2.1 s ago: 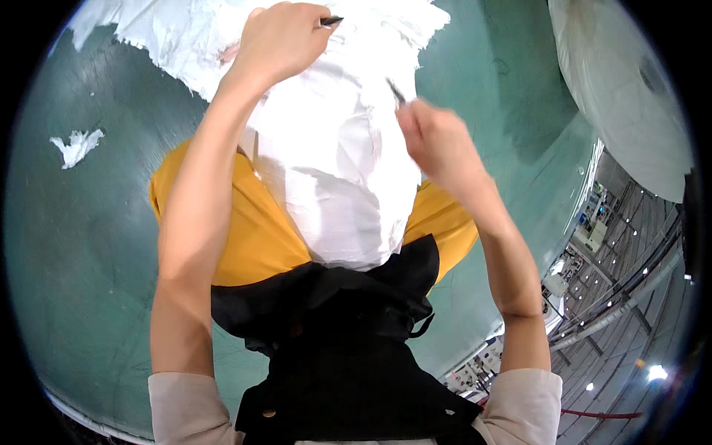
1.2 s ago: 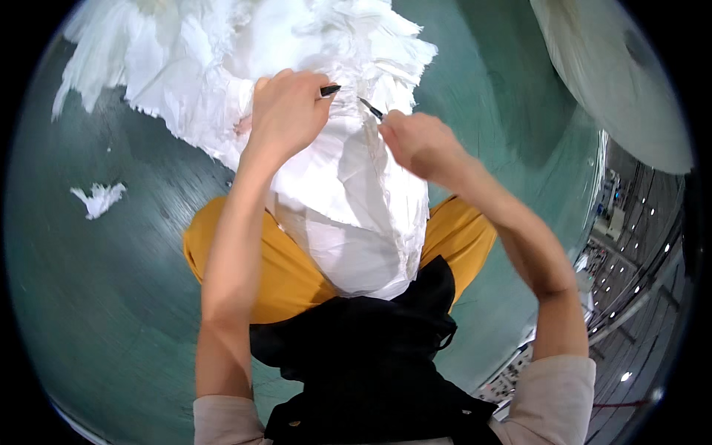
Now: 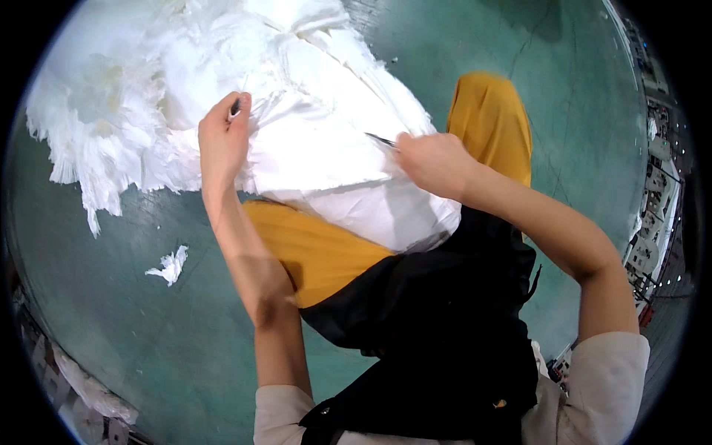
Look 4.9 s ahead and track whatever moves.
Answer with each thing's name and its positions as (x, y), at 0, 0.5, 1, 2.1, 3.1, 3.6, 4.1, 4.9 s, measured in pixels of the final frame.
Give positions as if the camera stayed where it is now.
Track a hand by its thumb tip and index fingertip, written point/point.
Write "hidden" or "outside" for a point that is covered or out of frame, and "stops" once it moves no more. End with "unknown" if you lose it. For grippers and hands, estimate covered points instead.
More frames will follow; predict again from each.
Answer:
pink utility knife with black tip: (235, 108) (238, 156) (255, 111) (232, 214) (339, 383) (318, 370) (295, 359) (262, 83)
utility knife with extended blade: (388, 142) (287, 56) (286, 69) (267, 73) (298, 88) (360, 123) (276, 69) (297, 82)
bundle of white sheets: (289, 122) (297, 131) (290, 142) (302, 132) (302, 132) (302, 132) (302, 132) (320, 144)
left hand: (234, 99)/(242, 109) (241, 155)/(234, 157) (255, 116)/(249, 113) (195, 180)/(233, 171) (218, 435)/(223, 436) (185, 398)/(186, 392) (165, 366)/(161, 346) (266, 86)/(262, 94)
right hand: (410, 161)/(414, 160) (303, 68)/(315, 60) (294, 80)/(310, 83) (287, 88)/(290, 85) (308, 101)/(325, 98) (370, 132)/(384, 129) (284, 82)/(304, 78) (323, 105)/(323, 103)

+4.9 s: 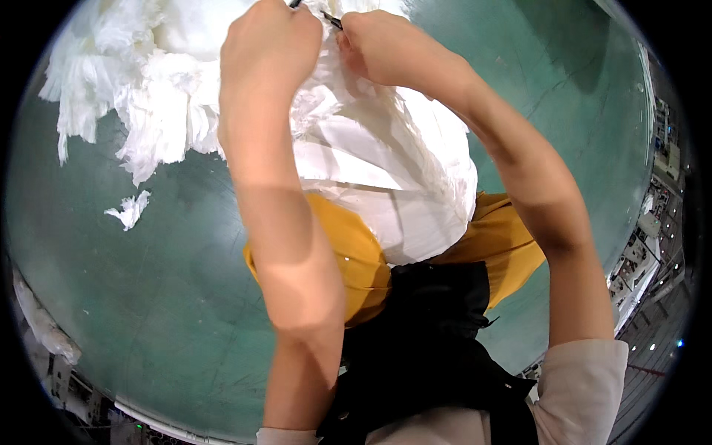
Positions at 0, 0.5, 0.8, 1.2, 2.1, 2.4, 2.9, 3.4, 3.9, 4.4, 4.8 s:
pink utility knife with black tip: (294, 4) (278, 4) (271, 4) (261, 4) (287, 16) (305, 23) (295, 42) (307, 48) (298, 58) (243, 147) (313, 35)
utility knife with extended blade: (335, 22) (372, 74) (403, 131) (445, 199) (326, 9) (349, 23) (317, 20) (332, 36) (327, 40) (356, 51) (445, 123)
bundle of white sheets: (328, 111) (318, 116) (320, 106) (309, 108) (307, 104) (317, 108) (313, 87) (323, 96) (302, 85) (291, 83) (325, 87)
left hand: (298, 7)/(287, 20) (285, 11)/(267, 24) (271, 14)/(254, 23) (263, 20)/(248, 26) (287, 28)/(272, 42) (302, 33)/(288, 48) (304, 44)/(292, 46) (309, 48)/(301, 47) (301, 64)/(297, 60) (263, 119)/(259, 136) (312, 44)/(302, 26)
right hand: (357, 59)/(358, 57) (388, 98)/(400, 101) (423, 154)/(428, 153) (461, 219)/(462, 215) (333, 37)/(340, 41) (346, 38)/(361, 46) (325, 33)/(343, 38) (336, 49)/(354, 52) (340, 67)/(348, 65) (377, 87)/(380, 88) (461, 144)/(468, 153)

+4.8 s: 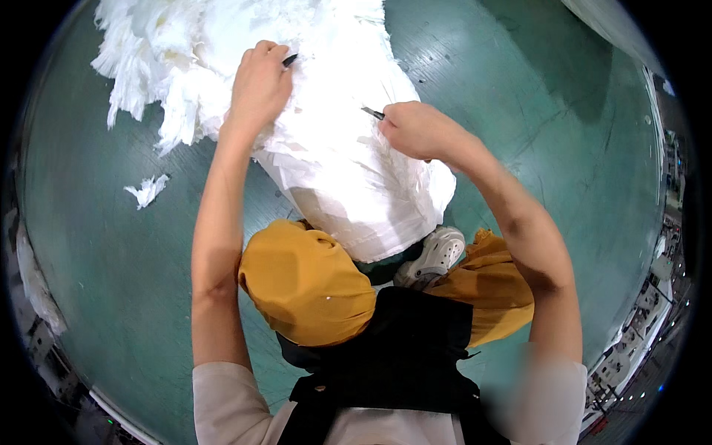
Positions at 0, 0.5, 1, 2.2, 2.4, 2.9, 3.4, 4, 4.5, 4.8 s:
pink utility knife with black tip: (288, 60) (305, 85) (310, 87) (289, 100) (307, 90) (309, 97) (299, 96) (311, 102) (298, 99) (293, 100)
utility knife with extended blade: (377, 115) (328, 58) (363, 102) (393, 119) (331, 50) (374, 114) (449, 231) (427, 193) (404, 155) (384, 118)
bundle of white sheets: (317, 111) (320, 121) (333, 143) (331, 138) (337, 131) (335, 136) (345, 145) (339, 136) (341, 146) (349, 148)
left hand: (286, 65)/(283, 55) (301, 87)/(298, 84) (310, 85)/(303, 87) (294, 100)/(294, 94) (301, 92)/(295, 86) (311, 97)/(303, 99) (305, 94)/(298, 100) (316, 100)/(308, 101) (309, 97)/(303, 95) (306, 97)/(295, 95)
right hand: (389, 128)/(403, 140) (329, 71)/(346, 77) (374, 119)/(383, 120) (402, 137)/(416, 138) (337, 69)/(348, 70) (384, 129)/(399, 133) (459, 249)/(463, 245) (352, 75)/(360, 80) (412, 168)/(428, 172) (452, 268)/(459, 265)

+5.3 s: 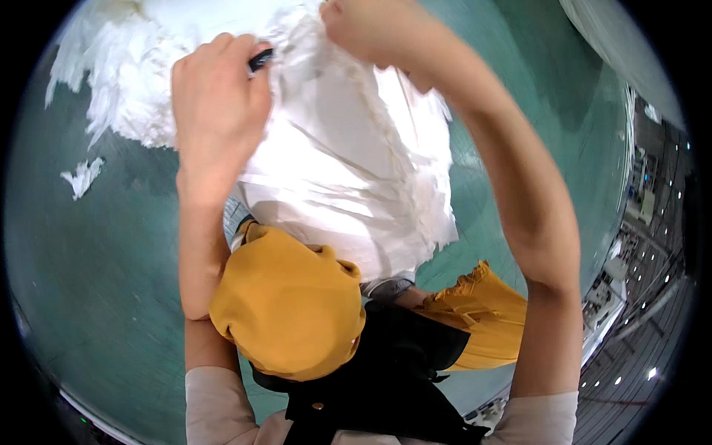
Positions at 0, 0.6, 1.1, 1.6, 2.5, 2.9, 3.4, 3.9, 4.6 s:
pink utility knife with black tip: (259, 60) (279, 53) (255, 84) (249, 82) (238, 101) (231, 105) (226, 112) (171, 178) (248, 74)
utility knife with extended blade: (326, 3) (371, 101) (454, 237) (371, 127) (314, 28) (429, 194) (424, 236) (424, 146) (354, 10)
bundle of white sheets: (306, 117) (296, 114) (286, 105) (291, 113) (269, 101) (270, 91) (282, 96) (279, 143) (307, 136)
left hand: (259, 56)/(251, 54) (281, 46)/(265, 68) (273, 67)/(249, 90) (269, 69)/(247, 91) (252, 85)/(227, 112) (249, 85)/(221, 113) (244, 88)/(219, 112) (191, 144)/(185, 163) (262, 73)/(247, 43)
right hand: (337, 31)/(346, 39) (378, 123)/(400, 129) (456, 250)/(469, 244) (391, 165)/(395, 160) (345, 81)/(355, 85) (425, 208)/(431, 201) (425, 240)/(429, 232) (423, 168)/(433, 171) (330, 49)/(349, 50)

